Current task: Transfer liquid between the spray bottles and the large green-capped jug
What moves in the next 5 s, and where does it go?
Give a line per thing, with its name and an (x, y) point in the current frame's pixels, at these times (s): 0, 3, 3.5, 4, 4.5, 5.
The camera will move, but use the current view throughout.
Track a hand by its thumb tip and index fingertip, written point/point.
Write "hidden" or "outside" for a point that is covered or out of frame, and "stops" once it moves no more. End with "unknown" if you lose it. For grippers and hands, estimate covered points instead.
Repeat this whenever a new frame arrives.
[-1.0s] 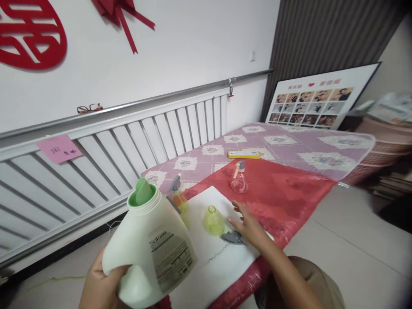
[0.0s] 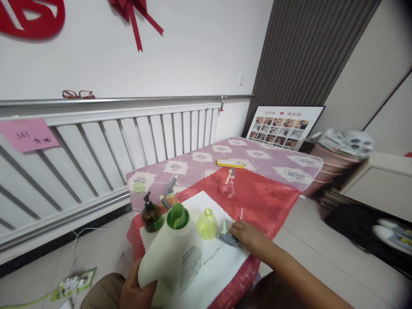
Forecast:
yellow translucent spray bottle: (207, 225) (207, 225) (206, 228) (210, 227) (228, 237) (230, 233)
gray spray head with mint collar: (227, 237) (210, 204) (208, 206) (216, 203) (231, 209) (231, 209)
right hand: (238, 235)/(231, 238) (208, 217)/(205, 210) (205, 219)/(204, 209) (210, 216)/(211, 211) (225, 225)/(225, 218) (230, 223)/(226, 218)

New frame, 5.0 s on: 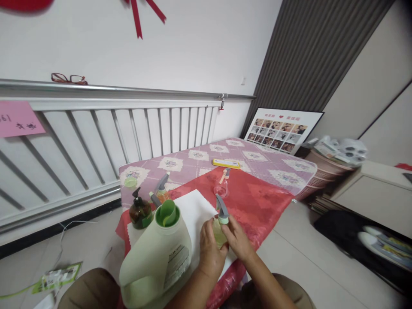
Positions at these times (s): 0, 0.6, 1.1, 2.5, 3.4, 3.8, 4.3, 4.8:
left hand: (222, 241)/(213, 220) (223, 243)/(213, 220) (224, 242)/(213, 218) (223, 244)/(213, 219) (223, 230)/(221, 216) (222, 229)/(219, 217) (219, 228)/(215, 215) (218, 229)/(210, 214)

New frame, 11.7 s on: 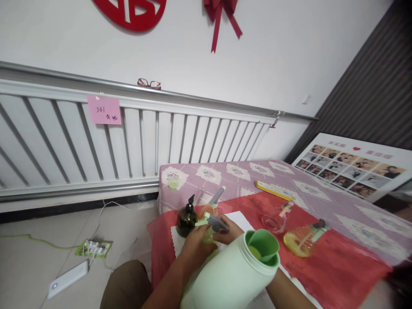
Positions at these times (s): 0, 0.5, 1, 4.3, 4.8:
yellow-green translucent spray bottle: (209, 238) (210, 236) (211, 234) (258, 270) (246, 272)
gray spray head with lime trigger: hidden hidden (220, 214) (239, 229) (239, 229)

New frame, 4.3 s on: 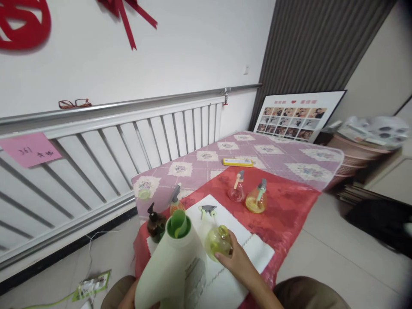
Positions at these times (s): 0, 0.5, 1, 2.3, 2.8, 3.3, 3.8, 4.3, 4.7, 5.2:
large pale green detergent jug: hidden hidden (162, 270) (160, 269) (153, 268) (142, 269) (140, 268) stops
yellow-green translucent spray bottle: (218, 242) (211, 248) stops
right hand: (216, 251)/(221, 228) (209, 262)/(214, 232) stops

